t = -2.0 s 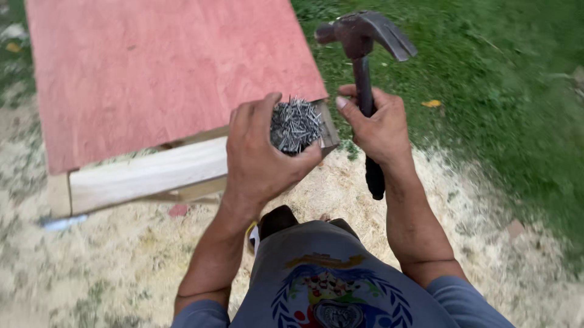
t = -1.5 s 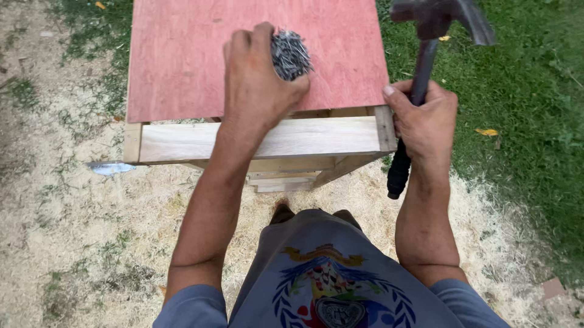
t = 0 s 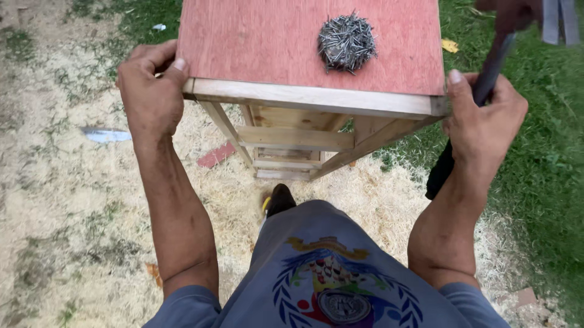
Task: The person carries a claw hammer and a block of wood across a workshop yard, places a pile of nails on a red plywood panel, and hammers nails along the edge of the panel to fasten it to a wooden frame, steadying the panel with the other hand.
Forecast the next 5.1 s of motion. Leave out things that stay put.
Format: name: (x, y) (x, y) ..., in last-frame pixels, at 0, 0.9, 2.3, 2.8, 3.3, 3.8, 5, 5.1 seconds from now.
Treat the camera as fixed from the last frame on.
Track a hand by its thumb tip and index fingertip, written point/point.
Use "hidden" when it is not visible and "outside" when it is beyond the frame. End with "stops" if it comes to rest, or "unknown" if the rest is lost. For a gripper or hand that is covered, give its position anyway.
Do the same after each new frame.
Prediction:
claw hammer: (491, 69) (204, 157) (145, 152) (157, 151) (190, 160) (342, 216) (465, 116) (469, 117)
red plywood panel: (308, 38) outside outside outside outside outside (301, 28) (302, 30)
left hand: (183, 64)/(180, 42) (218, 34)/(263, 48) (270, 76)/(297, 129) (268, 81)/(290, 133) (278, 121)/(275, 132) (223, 54)/(218, 24) (191, 83)/(193, 41) (192, 82)/(193, 38)
right hand: (454, 75)/(458, 84) (196, 177)/(209, 176) (127, 153)/(157, 174) (154, 148)/(168, 166) (172, 162)/(194, 176) (319, 194)/(320, 202) (428, 115)/(442, 103) (428, 114)/(437, 105)

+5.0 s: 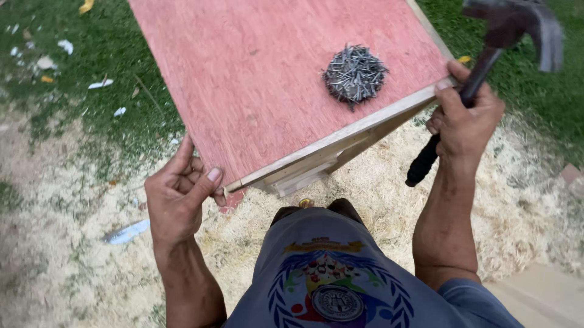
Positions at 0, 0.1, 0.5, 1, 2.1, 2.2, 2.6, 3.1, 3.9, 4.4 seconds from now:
claw hammer: (480, 71) (485, 70) (488, 62) (499, 62) (476, 3) (471, 1) (484, 8) outside (515, 20) (527, 16)
red plywood panel: (287, 68) (290, 69) (294, 67) (307, 78) (327, 92) stops
left hand: (215, 171)/(195, 132) (216, 170)/(194, 129) (207, 174)/(185, 133) (316, 134)/(283, 102) (371, 65)/(374, 63) (392, 69)/(399, 62) (426, 67)/(429, 50) (423, 73)/(427, 69) (427, 71)/(427, 64) (427, 75)/(428, 70)
right hand: (442, 86)/(449, 67) (442, 84)/(445, 71) (443, 81)/(446, 64) (457, 83)/(457, 70) (459, 36)/(449, 21) (465, 31)/(453, 20) (484, 36)/(481, 31) (491, 17)/(509, 10) (500, 39)/(524, 17) (507, 34)/(533, 12)

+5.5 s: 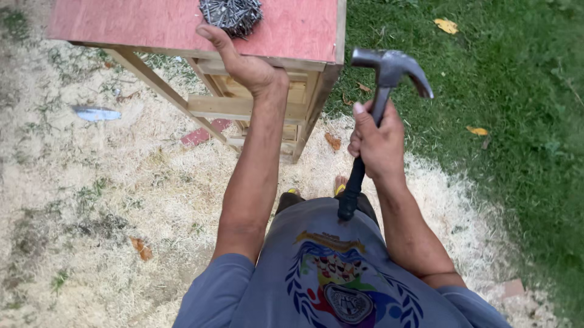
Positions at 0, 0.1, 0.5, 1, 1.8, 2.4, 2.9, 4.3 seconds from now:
claw hammer: (378, 108) (402, 111) (368, 116) (399, 107) (403, 92) (357, 73) (358, 72) (363, 72)
red plywood panel: (196, 23) (196, 23) (196, 23) (196, 23) (196, 23) (198, 17) (202, 15) outside
left hand: (206, 40)/(206, 27) (206, 45)/(200, 32) (204, 46)/(193, 35) (263, 79)/(255, 81) (124, 11)/(69, 3) (87, 16)/(32, 2) (85, 0)/outside outside
right hand: (360, 107)/(368, 112) (385, 103)/(390, 109) (349, 115)/(358, 119) (376, 106)/(385, 109) (370, 100)/(380, 90) (316, 77)/(336, 47) (317, 74)/(336, 50) (323, 66)/(345, 53)

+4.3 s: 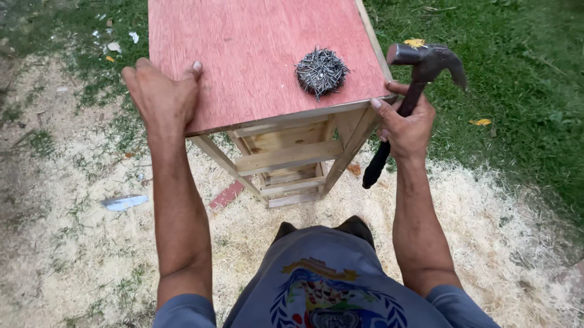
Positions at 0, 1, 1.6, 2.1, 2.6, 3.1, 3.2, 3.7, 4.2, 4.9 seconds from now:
claw hammer: (411, 98) (412, 90) (407, 89) (404, 87) (417, 92) (417, 108) (418, 107) (434, 79) (446, 43) (419, 93)
red plywood panel: (265, 55) (265, 59) (264, 63) (253, 75) (254, 64) (262, 70) (263, 69) (267, 47) (271, 32) (265, 52)
left hand: (199, 68)/(156, 72) (221, 88)/(168, 79) (368, 112)/(363, 86) (188, 72)/(142, 74) (151, 66)/(144, 78) (156, 67)/(161, 63) (156, 68)/(161, 63) (167, 68)/(173, 67) (163, 73)/(163, 75) (160, 69)/(156, 68)
right hand: (375, 103)/(388, 88) (374, 106)/(384, 90) (377, 107)/(379, 91) (374, 102)/(377, 89) (379, 102)/(390, 90) (381, 109)/(393, 94) (382, 106)/(392, 94) (401, 75)/(405, 77) (402, 41)/(407, 40) (386, 97)/(392, 98)

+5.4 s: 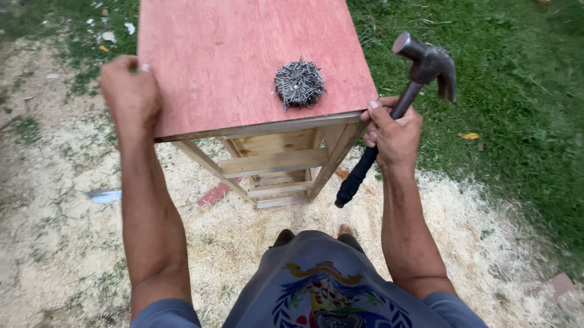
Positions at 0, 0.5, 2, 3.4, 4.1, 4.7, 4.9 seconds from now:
claw hammer: (402, 104) (421, 79) (409, 95) (404, 110) (407, 117) (396, 111) (396, 112)
red plywood panel: (252, 60) (260, 52) (257, 60) (251, 71) (249, 79) (253, 73) (252, 74)
left hand: (144, 70)/(144, 62) (147, 70)/(149, 69) (137, 75)/(144, 69) (354, 112)/(360, 79) (351, 116)/(354, 92) stops
right hand: (374, 104)/(378, 105) (386, 81)/(389, 82) (373, 97)/(379, 97) (371, 123)/(371, 111) (377, 123)/(377, 115) (361, 118)/(365, 108) (361, 118)/(365, 109)

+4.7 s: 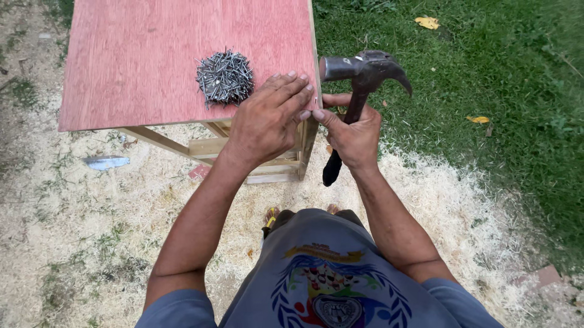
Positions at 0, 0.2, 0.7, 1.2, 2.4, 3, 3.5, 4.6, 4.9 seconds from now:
claw hammer: (356, 106) (357, 107) (360, 107) (359, 122) (351, 110) (354, 108) (368, 105) (372, 76) (382, 72)
red plywood panel: (192, 59) (191, 61) (190, 63) (191, 60) (195, 53) (192, 56) (190, 62) (186, 84) (186, 84)
left hand: (306, 111)/(310, 88) (307, 110)/(311, 86) (308, 109)/(311, 90) (305, 107)/(308, 89) (294, 111)/(304, 93) (300, 110)/(306, 94) (317, 113)/(308, 95) (306, 106)/(302, 99) (302, 106)/(302, 102)
right hand: (317, 112)/(324, 100) (318, 112)/(325, 102) (331, 113)/(326, 104) (336, 125)/(337, 128) (315, 111)/(324, 103) (320, 112)/(327, 104) (342, 110)/(343, 99) (369, 85)/(366, 50) (372, 79)/(360, 37)

